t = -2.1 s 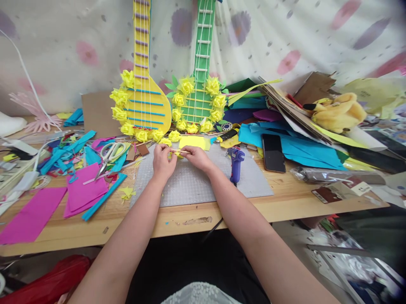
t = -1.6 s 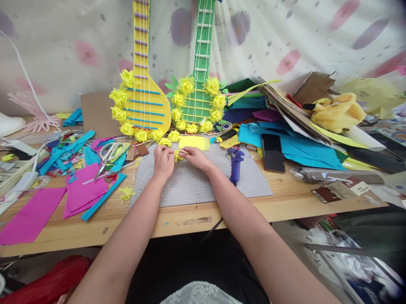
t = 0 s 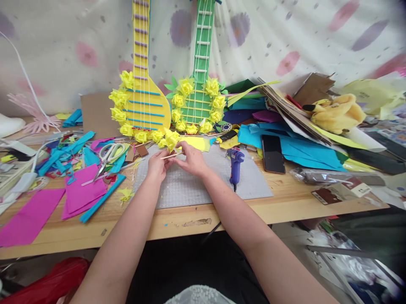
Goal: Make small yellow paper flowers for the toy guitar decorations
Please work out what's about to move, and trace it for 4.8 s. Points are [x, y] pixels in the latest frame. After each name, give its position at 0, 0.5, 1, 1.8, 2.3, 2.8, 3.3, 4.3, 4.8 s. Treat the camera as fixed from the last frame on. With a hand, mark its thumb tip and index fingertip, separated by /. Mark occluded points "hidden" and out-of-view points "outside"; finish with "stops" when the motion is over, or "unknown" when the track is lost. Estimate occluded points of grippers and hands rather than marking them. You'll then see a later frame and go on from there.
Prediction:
yellow paper flower petal piece: [170, 140] [165, 145] [175, 146] [173, 152] [173, 143] stops
thin wooden stick: [171, 156] [179, 149] hidden hidden [184, 147] [184, 147] [182, 149] [175, 157] [176, 154]
right hand: [172, 158]/[175, 148] [178, 149]/[181, 153] [182, 150]/[183, 155] [180, 154]/[183, 143] [179, 147]/[179, 144] [178, 148]/[180, 145] [173, 153]/[183, 147] [170, 154]/[175, 158] [174, 152]/[177, 159]

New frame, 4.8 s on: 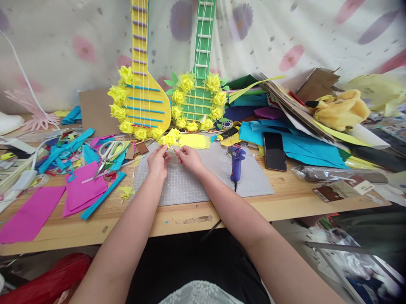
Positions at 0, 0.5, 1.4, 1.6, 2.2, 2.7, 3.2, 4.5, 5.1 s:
yellow paper flower petal piece: [171, 140] [170, 146] [169, 145] [170, 145] [169, 147] [169, 154] [170, 156] stops
left hand: [168, 146]/[165, 146] [172, 150]/[166, 145] [169, 149]/[164, 150] [168, 149]/[163, 148] [168, 150]/[162, 148] [159, 149]/[161, 142] [164, 150]/[166, 148] [164, 155]/[170, 160] [167, 151]/[166, 156]

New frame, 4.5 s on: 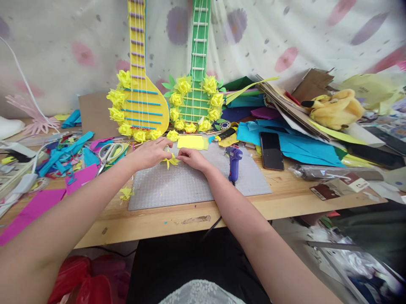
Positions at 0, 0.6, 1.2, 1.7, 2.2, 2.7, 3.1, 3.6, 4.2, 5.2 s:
yellow paper flower petal piece: [171, 160] [170, 158] [170, 155] [167, 151] [165, 148] [165, 147] [164, 147] [163, 146] [163, 147] [158, 147]
left hand: [162, 156]/[168, 161] [165, 152]/[165, 157] [173, 159]/[166, 158] [165, 154]/[164, 152] [165, 152]/[164, 152] [163, 152]/[162, 151] [162, 150]/[160, 151] [165, 151]/[163, 152] [163, 151]/[162, 153] [154, 151]/[153, 152]
right hand: [177, 157]/[180, 160] [177, 158]/[180, 160] [178, 154]/[181, 157] [174, 152]/[175, 160] [172, 153]/[173, 162] [171, 153]/[171, 161] [168, 155]/[169, 162] [166, 153]/[172, 156] [166, 154]/[173, 158] [175, 152]/[176, 154]

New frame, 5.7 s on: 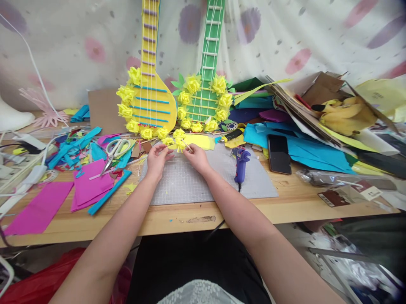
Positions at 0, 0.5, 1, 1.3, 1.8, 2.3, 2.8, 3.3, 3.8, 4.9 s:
left hand: [168, 147]/[165, 147] [176, 154]/[178, 148] [171, 154]/[167, 147] [172, 150]/[166, 147] [174, 148]/[173, 148] [176, 147]/[177, 146] [176, 147]/[175, 148] [176, 147]/[174, 146] [175, 148]/[173, 146] [175, 149]/[171, 148]

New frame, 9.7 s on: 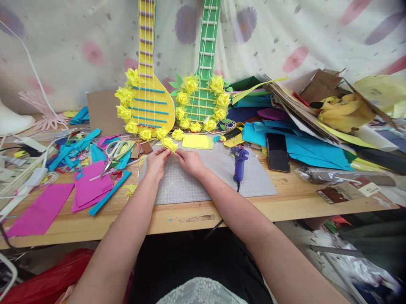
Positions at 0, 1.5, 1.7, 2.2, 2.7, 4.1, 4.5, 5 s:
yellow paper flower petal piece: [169, 144] [170, 145] [170, 145] [158, 141] [172, 147] [174, 143] [173, 144] [173, 147]
thin wooden stick: [176, 153] [174, 154] [174, 154] [172, 154] [185, 147] [180, 145] stops
left hand: [172, 149]/[167, 149] [169, 147]/[166, 147] [168, 148]/[165, 146] [153, 145]/[151, 143] [171, 149]/[169, 148] [175, 148]/[171, 145] [173, 146]/[172, 147] [178, 149]/[176, 149]
right hand: [174, 154]/[175, 156] [174, 159]/[177, 159] [174, 160]/[177, 159] [176, 159]/[180, 160] [182, 146]/[185, 149] [181, 147]/[183, 150] stops

